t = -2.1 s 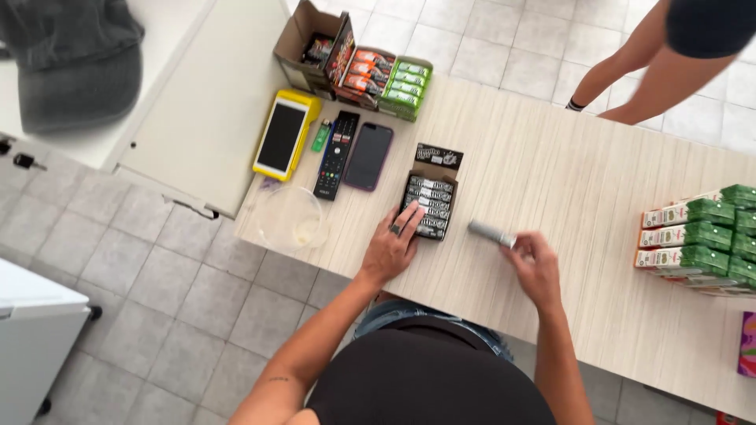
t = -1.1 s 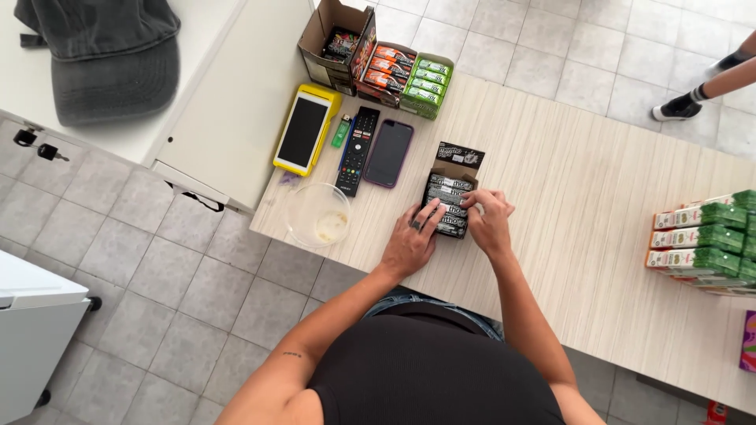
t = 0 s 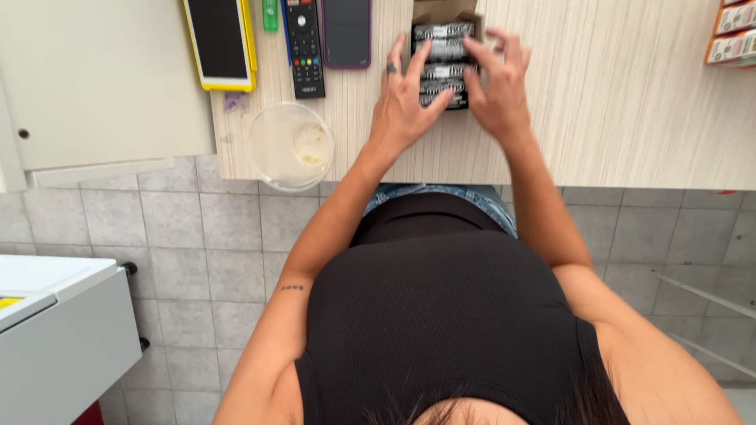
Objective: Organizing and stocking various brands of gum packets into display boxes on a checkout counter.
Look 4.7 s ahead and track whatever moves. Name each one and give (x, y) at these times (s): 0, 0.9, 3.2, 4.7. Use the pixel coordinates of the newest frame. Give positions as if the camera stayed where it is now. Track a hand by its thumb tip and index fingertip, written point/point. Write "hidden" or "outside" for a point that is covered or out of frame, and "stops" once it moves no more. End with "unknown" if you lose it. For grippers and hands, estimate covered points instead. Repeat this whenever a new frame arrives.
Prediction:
black Menthoplus display box: (443, 59) (445, 60) (443, 73) (461, 57)
left hand: (453, 92)/(427, 40) (463, 90)/(418, 22) (448, 118)/(412, 49) (460, 53)/(513, 18)
right hand: (469, 69)/(466, 40) (470, 23)/(472, 37) (507, 43)/(499, 36) (489, 94)/(517, 9)

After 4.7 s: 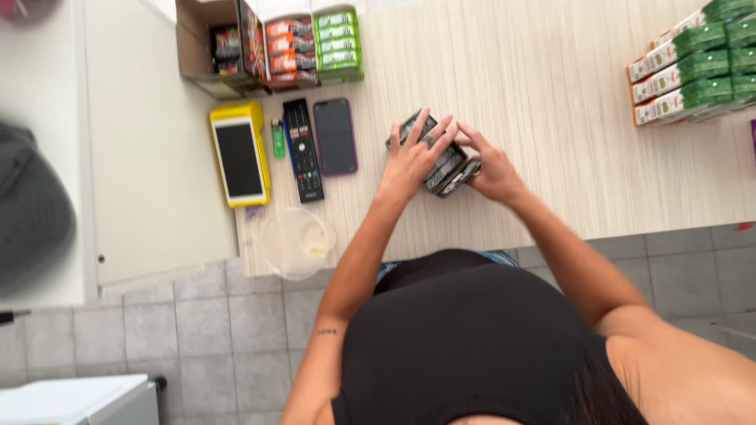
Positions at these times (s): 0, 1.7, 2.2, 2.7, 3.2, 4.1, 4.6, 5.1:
black Menthoplus display box: (435, 155) (392, 53) (392, 53) (392, 53) hidden hidden hidden hidden
green gum display box: (338, 45) hidden hidden hidden (432, 148) (406, 171) stops
green Topline gum packet: hidden hidden hidden hidden hidden (407, 193) (411, 190) (418, 171)
left hand: (424, 155)/(456, 127) (377, 154)/(383, 141) (376, 150)/(383, 139) (381, 157)/(387, 146) (414, 168)/(420, 162) (384, 178)/(387, 178) (382, 179)/(387, 176) (376, 168)/(382, 172)

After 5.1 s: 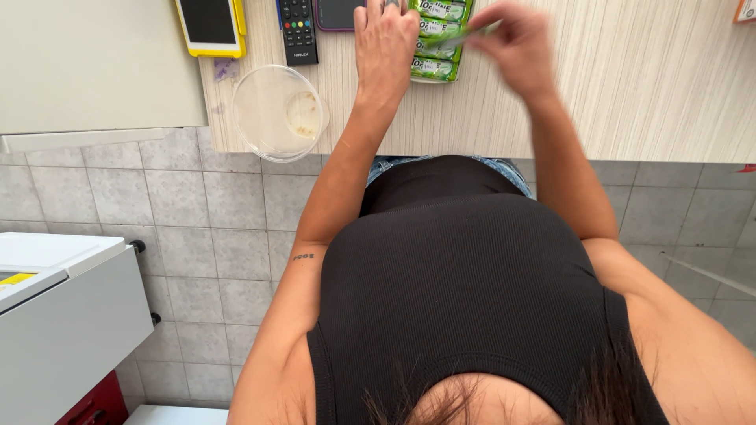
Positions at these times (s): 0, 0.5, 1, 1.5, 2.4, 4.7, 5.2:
green gum display box: (437, 38) outside stops
green Topline gum packet: (455, 39) (516, 0) outside stops
green Topline gum packet: hidden hidden (528, 26) (540, 6) outside stops
left hand: (397, 29)/(405, 35) (400, 46)/(409, 36) (425, 19)/(438, 13) (415, 28)/(420, 29) (421, 27)/(425, 20) (503, 19)/(491, 2) (421, 29)/(428, 4)
right hand: (461, 41)/(470, 27) outside (530, 27)/(544, 24) (533, 16)/(539, 15) (489, 52)/(488, 49) (511, 5)/(517, 1) unknown

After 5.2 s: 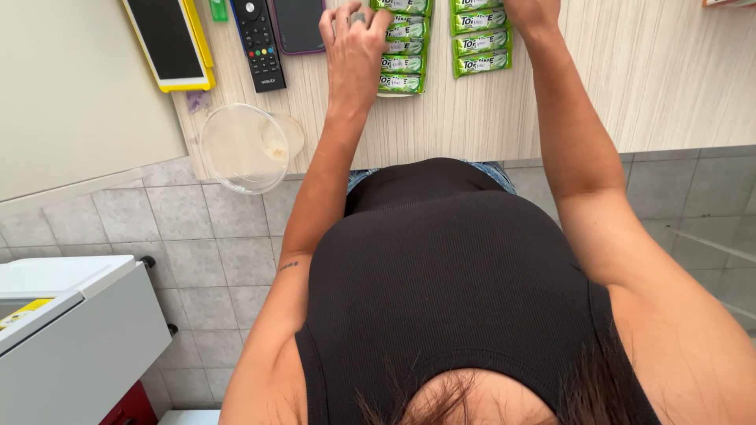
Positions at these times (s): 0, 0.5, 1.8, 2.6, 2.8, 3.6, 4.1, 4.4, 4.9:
green Topline gum packet: hidden (405, 36) outside hidden hidden hidden hidden hidden hidden
green Topline gum packet: hidden hidden (430, 32) outside stops
green Topline gum packet: hidden hidden hidden hidden (420, 19) outside stops
green Topline gum packet: hidden hidden hidden hidden hidden hidden (398, 52) (398, 45) outside
left hand: (381, 45)/(384, 22) (379, 45)/(382, 25) (436, 40)/(434, 30) (378, 6)/outside (405, 28)/(406, 28) (385, 69)/(384, 52) (390, 59)/(390, 50) (403, 49)/(393, 37) (372, 61)/(379, 52)

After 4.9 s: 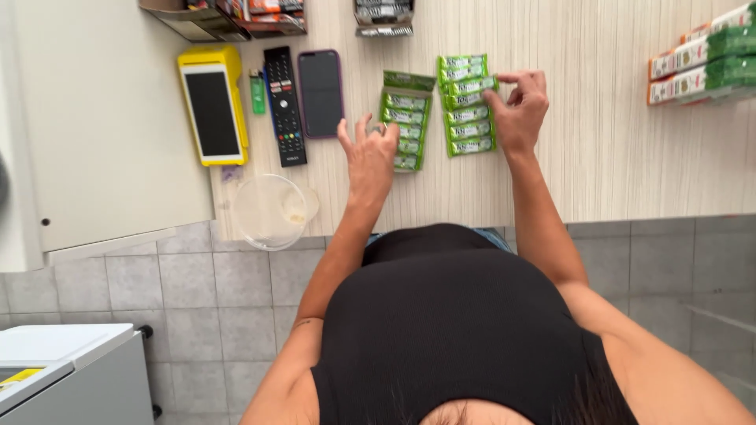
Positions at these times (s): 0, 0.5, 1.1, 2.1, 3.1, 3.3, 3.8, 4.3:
green Topline gum packet: hidden hidden hidden (415, 139) (475, 133) (471, 133) hidden hidden
green Topline gum packet: hidden hidden (409, 148) (409, 148) (409, 148) (409, 148) (446, 141) (475, 133)
green Topline gum packet: hidden hidden (406, 162) (406, 162) (406, 162) (406, 162) (406, 162) (429, 156)
left hand: (388, 147)/(393, 140) (408, 117)/(414, 110) (391, 105)/(400, 101) (423, 124)/(426, 98) (395, 148)/(402, 125) (384, 150)/(395, 133) (441, 146)/(444, 131) (407, 165)/(409, 157)
right hand: (486, 91)/(498, 77) (483, 111)/(500, 105) (467, 110)/(476, 101) (478, 104)/(491, 90) (481, 127)/(497, 123) (477, 126)/(494, 126) (451, 139)/(456, 129) (477, 127)/(500, 123)

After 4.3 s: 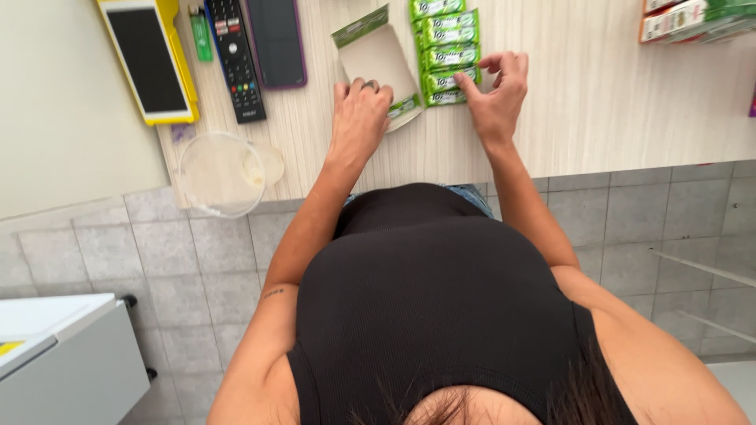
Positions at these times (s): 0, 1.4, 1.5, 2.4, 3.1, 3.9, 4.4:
green Topline gum packet: (452, 79) (461, 75) (461, 75) (447, 76) (453, 75) (372, 88) (370, 97)
green Topline gum packet: (403, 107) (388, 102) (386, 98) (388, 104) (390, 108) (377, 108) (378, 112)
left hand: (380, 118)/(381, 109) (394, 123)/(377, 77) (389, 122)/(382, 103) (378, 117)/(385, 109) stops
right hand: (455, 72)/(480, 67) (397, 95)/(391, 94) (396, 94)/(392, 96) (454, 76)/(457, 52) (453, 84)/(456, 67) (381, 95)/(379, 77) (381, 89)/(381, 96)

